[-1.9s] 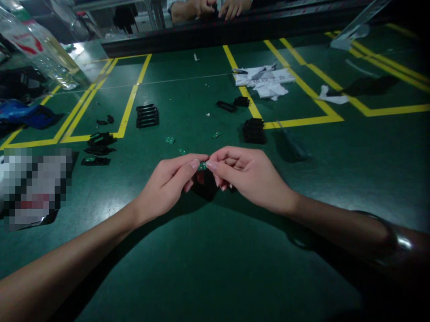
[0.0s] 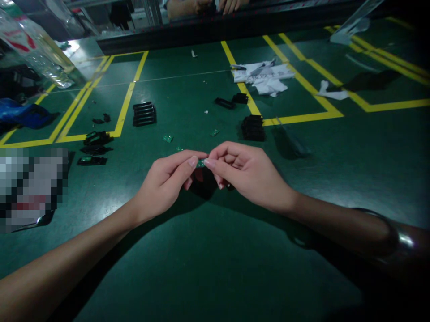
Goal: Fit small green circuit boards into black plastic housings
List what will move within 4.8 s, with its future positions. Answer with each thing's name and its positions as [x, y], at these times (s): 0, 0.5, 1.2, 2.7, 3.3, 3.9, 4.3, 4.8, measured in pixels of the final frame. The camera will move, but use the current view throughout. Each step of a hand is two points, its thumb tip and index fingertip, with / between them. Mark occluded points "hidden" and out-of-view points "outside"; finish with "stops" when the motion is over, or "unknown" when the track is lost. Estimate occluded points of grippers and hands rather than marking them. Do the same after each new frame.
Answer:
left hand: [198, 161]/[209, 159] [195, 162]/[210, 158] [197, 166]/[215, 161] [202, 175]/[219, 157] [201, 174]/[218, 158] [198, 170]/[216, 157] [199, 170]/[217, 155] [200, 168]/[211, 151]

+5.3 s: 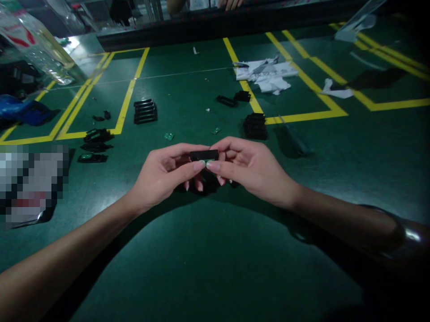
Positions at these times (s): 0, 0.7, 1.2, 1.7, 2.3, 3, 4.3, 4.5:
small green circuit board: [207, 163] [207, 165] [206, 165] [206, 163] [205, 159] [217, 175] [214, 184] [213, 184]
black plastic housing: [204, 157] [205, 158] [206, 158] [205, 156] [204, 158] [217, 174] [215, 180] [214, 181]
left hand: [204, 166]/[211, 151] [204, 168]/[214, 151] [204, 169]/[215, 151] [204, 167]/[213, 151] [206, 172]/[216, 147] [215, 198]/[218, 159] [214, 198]/[213, 179] [214, 199]/[212, 180]
right hand: [206, 169]/[209, 161] [206, 172]/[214, 162] [207, 171]/[214, 162] [205, 168]/[212, 162] [207, 159]/[215, 164] [210, 154]/[227, 181] [205, 162]/[220, 185] [202, 162]/[220, 185]

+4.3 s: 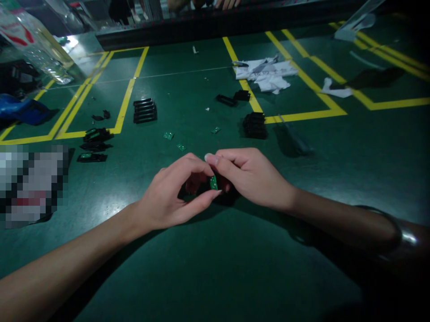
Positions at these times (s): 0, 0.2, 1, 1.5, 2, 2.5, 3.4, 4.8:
small green circuit board: [214, 182] [213, 183] [214, 181] [214, 182] [214, 182] [214, 182] [211, 176] [206, 169]
black plastic housing: [214, 179] [214, 179] [215, 178] [215, 179] [215, 179] [214, 179] [211, 173] [206, 163]
left hand: [214, 197]/[213, 178] [214, 198]/[212, 178] [216, 198]/[213, 176] [215, 196]/[213, 177] [216, 197]/[215, 177] [216, 195]/[215, 177] [214, 193]/[214, 172] [208, 181]/[207, 164]
right hand: [204, 161]/[220, 184] [201, 161]/[220, 184] [203, 162]/[218, 183] [204, 161]/[219, 183] [203, 161]/[217, 182] [203, 161]/[217, 181] [203, 161]/[219, 178] [208, 160]/[209, 176]

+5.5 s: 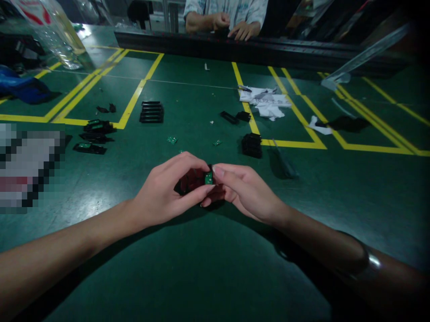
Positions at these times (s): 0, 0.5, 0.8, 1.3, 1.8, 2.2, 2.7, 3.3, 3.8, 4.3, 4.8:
left hand: [208, 190]/[209, 172] [210, 193]/[213, 177] [210, 193]/[213, 177] [208, 191]/[212, 176] [209, 190]/[211, 175] [209, 190]/[212, 176] [209, 192]/[212, 179] [209, 190]/[212, 178] [211, 198]/[214, 180] stops
right hand: [213, 170]/[214, 187] [212, 168]/[218, 184] [212, 169]/[219, 185] [212, 170]/[215, 185] [205, 181]/[208, 184] [205, 182]/[210, 185] [204, 185]/[210, 184] [204, 184]/[208, 183] [212, 168]/[210, 185] stops

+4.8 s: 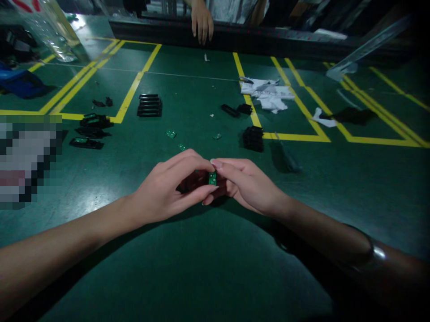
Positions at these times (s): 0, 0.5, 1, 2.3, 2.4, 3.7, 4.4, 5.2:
small green circuit board: [212, 178] [212, 177] [212, 176] [212, 174] [212, 175] [211, 174] [209, 184] [208, 188]
black plastic housing: [213, 174] [213, 173] [212, 171] [214, 169] [214, 169] [213, 169] [208, 177] [207, 182]
left hand: [211, 190]/[216, 174] [210, 189]/[214, 172] [209, 188]/[213, 171] [210, 187]/[213, 173] [209, 187]/[214, 173] [209, 188]/[214, 175] [218, 204]/[228, 161] [217, 203]/[232, 172]
right hand: [209, 164]/[207, 178] [209, 164]/[209, 178] [215, 158]/[214, 177] [204, 182]/[208, 182] [204, 181]/[209, 183] [204, 181]/[211, 182] [202, 191]/[203, 189] [202, 194]/[209, 199]

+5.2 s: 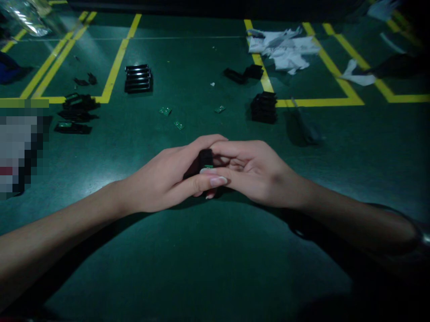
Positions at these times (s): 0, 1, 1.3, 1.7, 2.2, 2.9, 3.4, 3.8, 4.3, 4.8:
small green circuit board: [208, 167] [212, 157] [212, 160] [209, 155] [210, 154] [208, 152] [205, 149] [207, 144] [213, 150] [211, 150]
black plastic housing: [206, 160] [212, 153] [211, 157] [209, 151] [211, 151] [209, 148] [205, 145] [210, 140] [215, 147] [212, 146]
left hand: [220, 183]/[237, 147] [213, 171]/[216, 149] [213, 172]/[218, 151] [210, 169]/[212, 148] [209, 167]/[215, 145] [205, 166]/[215, 143] [212, 164]/[212, 145] [215, 162]/[214, 142] [211, 170]/[219, 147] [211, 166]/[217, 144]
right hand: [201, 175]/[209, 180] [210, 141]/[206, 162] [209, 141]/[209, 162] [206, 136]/[204, 156] [206, 134]/[205, 155] [205, 128]/[197, 153] [199, 142]/[201, 156] [199, 151]/[202, 158] [209, 130]/[206, 153] [208, 131]/[203, 153]

